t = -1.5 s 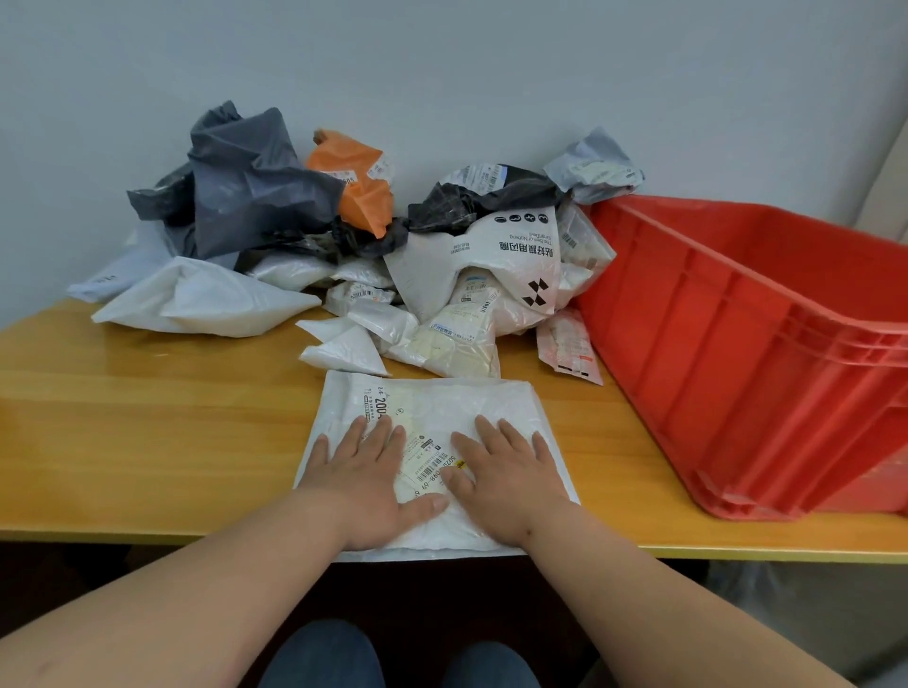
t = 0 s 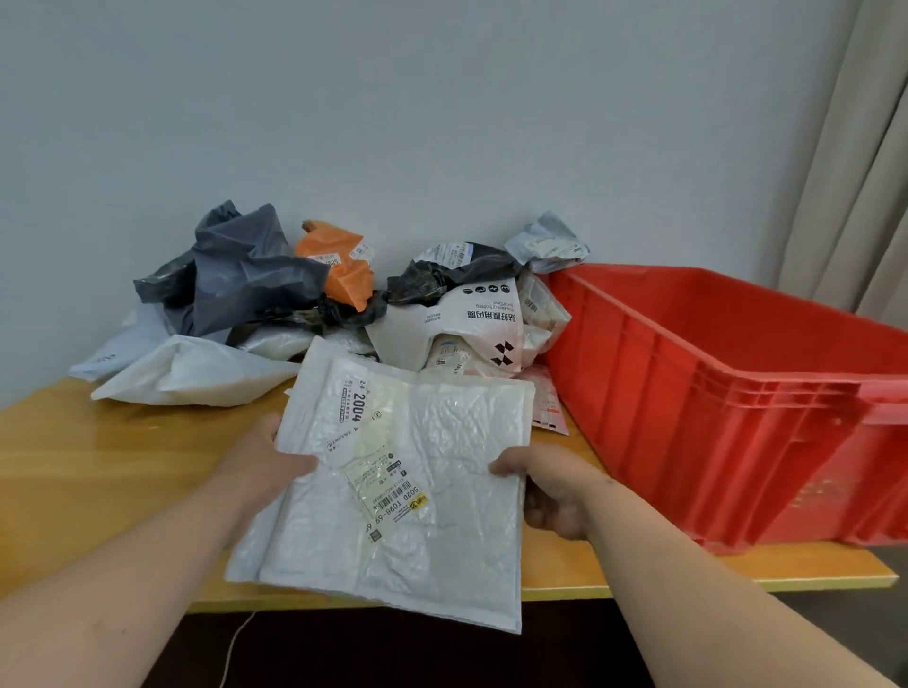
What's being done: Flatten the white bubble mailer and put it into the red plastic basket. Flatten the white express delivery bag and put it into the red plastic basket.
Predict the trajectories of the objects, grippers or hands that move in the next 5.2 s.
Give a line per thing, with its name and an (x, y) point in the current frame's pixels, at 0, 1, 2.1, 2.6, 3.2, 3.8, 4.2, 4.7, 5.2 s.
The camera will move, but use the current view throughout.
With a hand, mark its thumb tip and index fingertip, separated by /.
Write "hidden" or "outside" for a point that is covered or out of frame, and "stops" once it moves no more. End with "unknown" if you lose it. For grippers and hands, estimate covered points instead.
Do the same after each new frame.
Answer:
white bubble mailer with yellowish label: (404, 487) (695, 183) (690, 353) (690, 353) hidden hidden hidden hidden hidden
white SmartDevil mailer: (451, 323) (451, 323) (451, 323) (451, 323) (449, 319) (448, 320) (428, 431) (418, 515) (420, 520)
left hand: (319, 460)/(307, 427) (607, 276)/(574, 225) (619, 321)/(605, 298) (432, 353)/(417, 336) (424, 355)/(397, 319) (349, 299)/(374, 317) (326, 395)/(333, 404) (385, 490)/(368, 442) (404, 523)/(388, 478)
right hand: (489, 478)/(495, 476) (708, 242)/(719, 237) (664, 258)/(663, 244) (494, 349)/(495, 338) (477, 319)/(499, 326) (519, 342)/(496, 324) (527, 439)/(517, 439) (456, 483)/(474, 438) (424, 519)/(443, 480)

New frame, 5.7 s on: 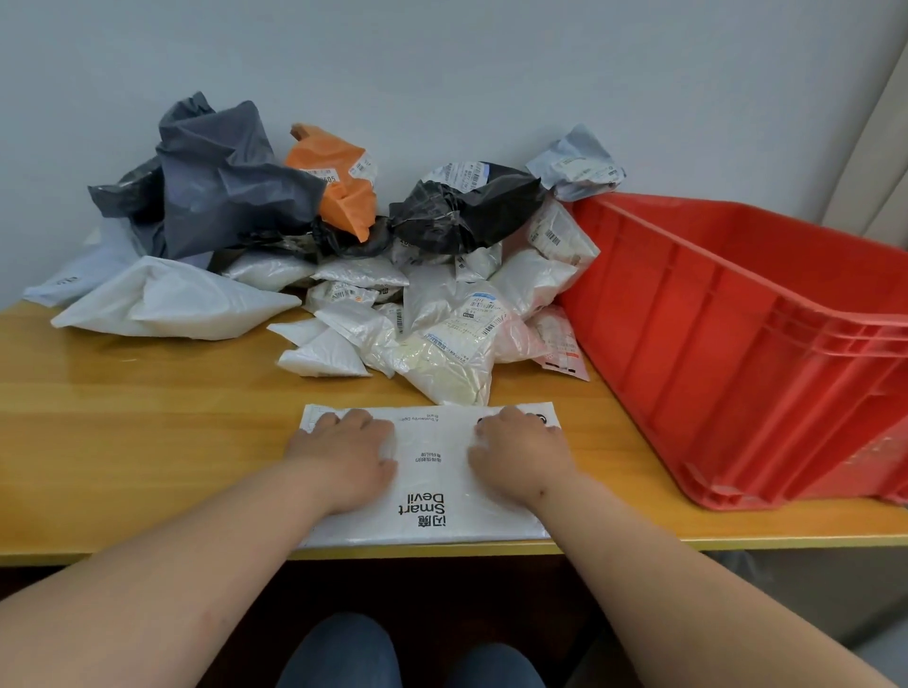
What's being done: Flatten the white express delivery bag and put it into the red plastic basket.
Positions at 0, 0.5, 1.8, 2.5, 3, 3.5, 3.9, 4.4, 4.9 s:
white SmartDevil mailer: (428, 475) (432, 470) (438, 475) (440, 486) (432, 509) stops
white and pale yellow delivery bag with blue-marked label: (457, 348) (457, 348) (457, 348) (457, 348) (455, 311) (449, 290) (434, 358) (432, 451) (436, 463)
left hand: (392, 454)/(391, 418) (367, 408)/(375, 395) (421, 452)/(394, 402) (436, 441)/(406, 394) (418, 333)/(403, 319) (399, 304)/(391, 278) (358, 348)/(358, 327) (380, 417)/(370, 352) (430, 450)/(409, 407)
right hand: (476, 445)/(476, 430) (517, 419)/(513, 404) (453, 452)/(476, 410) (462, 402)/(479, 390) (481, 351)/(472, 330) (510, 331)/(501, 333) (519, 385)/(521, 385) (488, 422)/(504, 371) (446, 454)/(458, 409)

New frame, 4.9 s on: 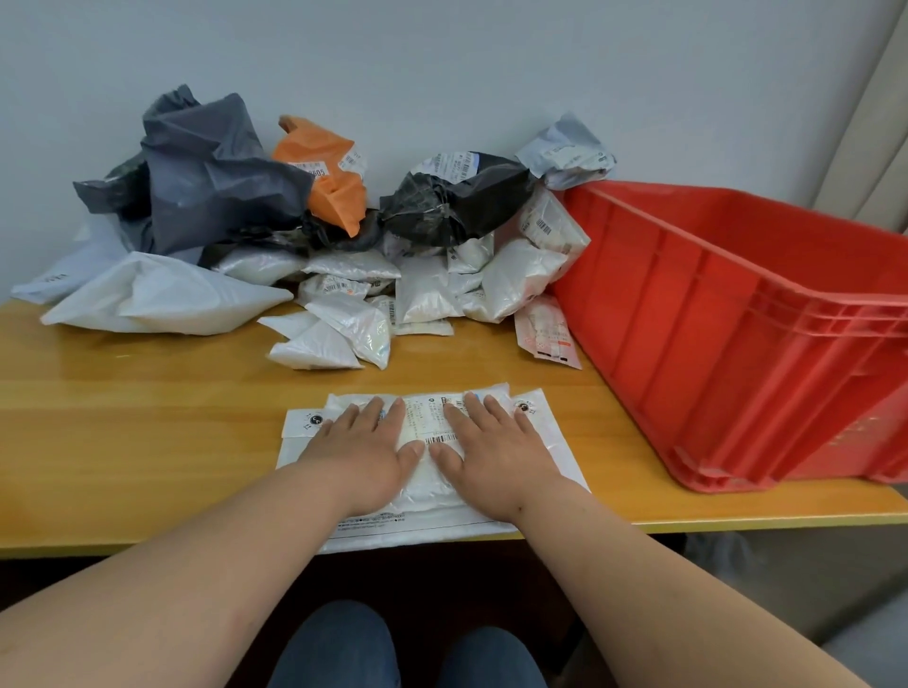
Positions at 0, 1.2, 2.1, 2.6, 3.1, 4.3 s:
white SmartDevil mailer: (430, 521) (430, 521) (430, 521) (430, 521) (430, 521) (566, 537)
white and pale yellow delivery bag with blue-marked label: (426, 450) (427, 457) (430, 460) (425, 455) (423, 461) (457, 487)
left hand: (419, 438)/(398, 396) (429, 435)/(403, 391) (429, 443)/(413, 391) (438, 521)/(414, 413) (434, 532)/(414, 415) (401, 535)/(454, 418)
right hand: (435, 441)/(448, 397) (437, 432)/(443, 397) (440, 441)/(458, 401) (431, 479)/(437, 413) (432, 450)/(439, 412) (505, 444)/(525, 424)

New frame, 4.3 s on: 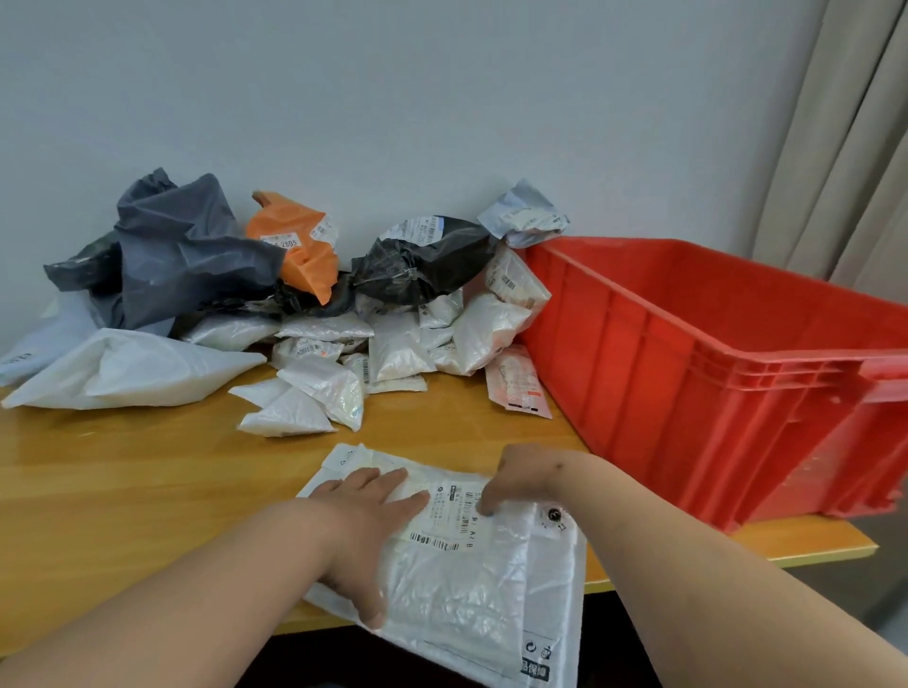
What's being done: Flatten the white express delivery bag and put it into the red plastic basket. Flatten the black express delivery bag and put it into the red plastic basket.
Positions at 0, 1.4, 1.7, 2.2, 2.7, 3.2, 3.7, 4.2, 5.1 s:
white SmartDevil mailer: (548, 596) (704, 257) (725, 295) (748, 374) hidden hidden hidden hidden hidden
white and pale yellow delivery bag with blue-marked label: (433, 553) (709, 171) (727, 231) (671, 333) (671, 333) (671, 333) hidden hidden hidden
black delivery bag with white label: (424, 258) (424, 258) (424, 258) (424, 258) (424, 258) (424, 258) (427, 258) (435, 309) (410, 472)
left hand: (376, 613)/(427, 481) (664, 159)/(634, 167) (681, 250)/(695, 217) (665, 283)/(640, 250) (557, 296)/(543, 273) (413, 316)/(400, 299) (395, 315)/(376, 298) (356, 295)/(364, 304) (301, 502)/(310, 501)
right hand: (478, 506)/(499, 481) (764, 237)/(768, 225) (785, 260)/(778, 255) (701, 290)/(717, 258) (579, 251)/(571, 250) (456, 300)/(466, 253) (453, 281)/(465, 250) (485, 260)/(485, 275) (500, 429)/(512, 397)

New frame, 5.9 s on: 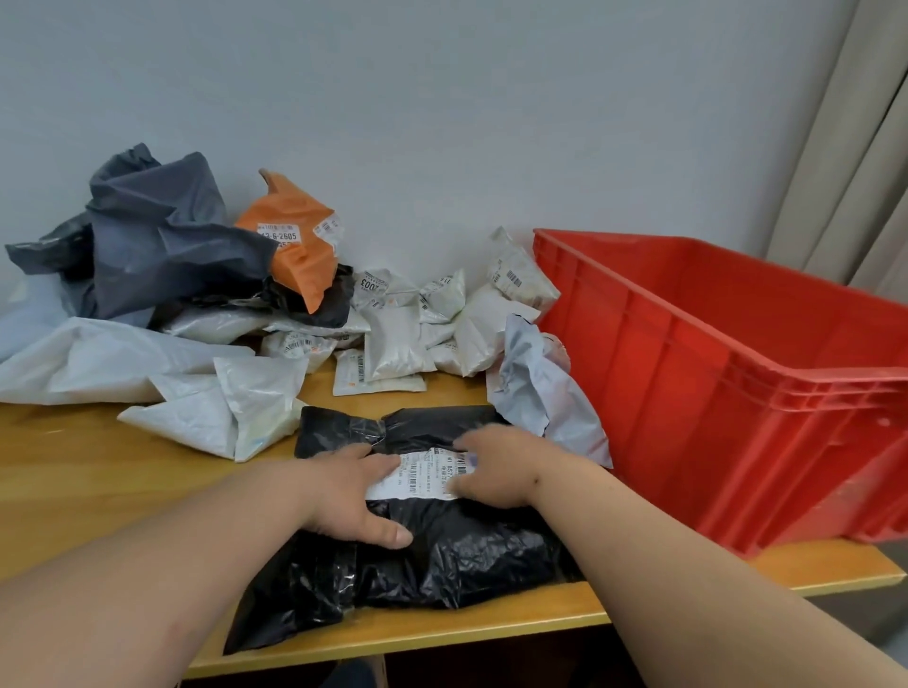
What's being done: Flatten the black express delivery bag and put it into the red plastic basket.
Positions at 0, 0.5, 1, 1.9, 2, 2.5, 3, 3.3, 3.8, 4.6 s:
black delivery bag with white label: (418, 515) (435, 514) (420, 512) (419, 524) (421, 526) (424, 529) (424, 534) (425, 537) (424, 544) (422, 555)
crumpled pale blue-gray delivery bag: (548, 397) (511, 332) (405, 254) (418, 364) stops
left hand: (411, 534)/(398, 446) (424, 448)/(413, 407) (395, 406)/(383, 371) (422, 506)/(392, 437) (423, 510)/(393, 440) (425, 517)/(394, 456) (417, 475)/(391, 421) (415, 488)/(389, 431) (421, 501)/(399, 434) (421, 501)/(401, 436)
right hand: (448, 474)/(455, 441) (522, 389)/(513, 363) (447, 322)/(406, 276) (421, 502)/(450, 444) (421, 503)/(451, 443) (422, 509)/(449, 455) (455, 469)/(470, 431) (449, 471)/(467, 429) (449, 476)/(465, 437) (441, 477)/(449, 432)

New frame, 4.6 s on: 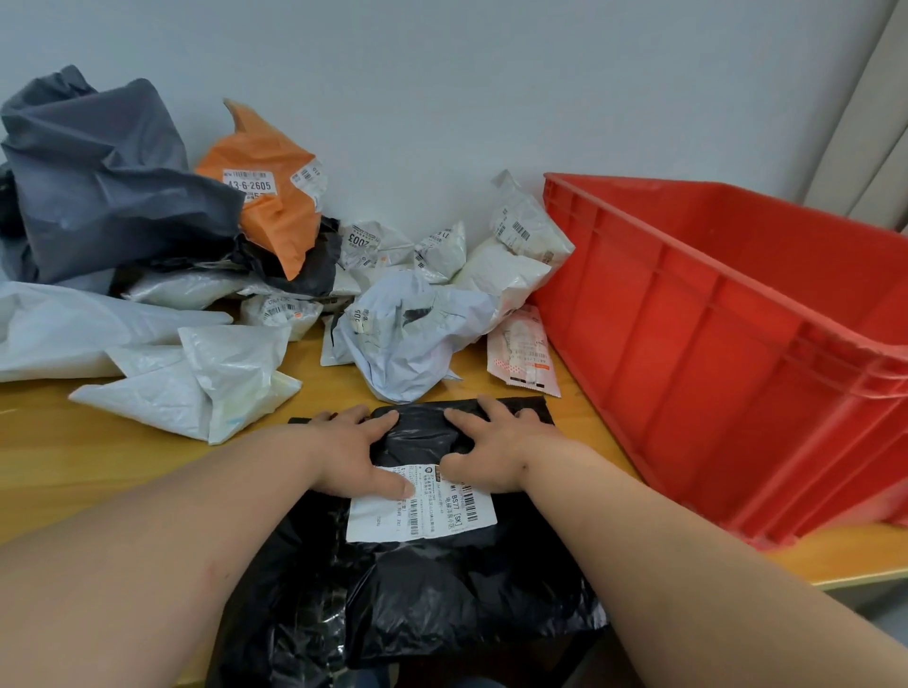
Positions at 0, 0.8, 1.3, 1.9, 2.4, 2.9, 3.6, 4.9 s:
black delivery bag with white label: (420, 536) (414, 533) (411, 516) (404, 508) (418, 507) (416, 520) (413, 523) (417, 515)
left hand: (417, 484)/(394, 410) (418, 484)/(396, 415) (413, 468)/(391, 404) (401, 502)/(368, 407) (419, 555)/(380, 441) (417, 622)/(368, 473) (396, 638)/(354, 474) (387, 454)/(381, 424)
right hand: (439, 458)/(447, 406) (422, 472)/(448, 417) (412, 463)/(444, 406) (435, 463)/(452, 405) (422, 508)/(459, 435) (416, 567)/(456, 466) (462, 553)/(497, 461) (454, 458)/(477, 414)

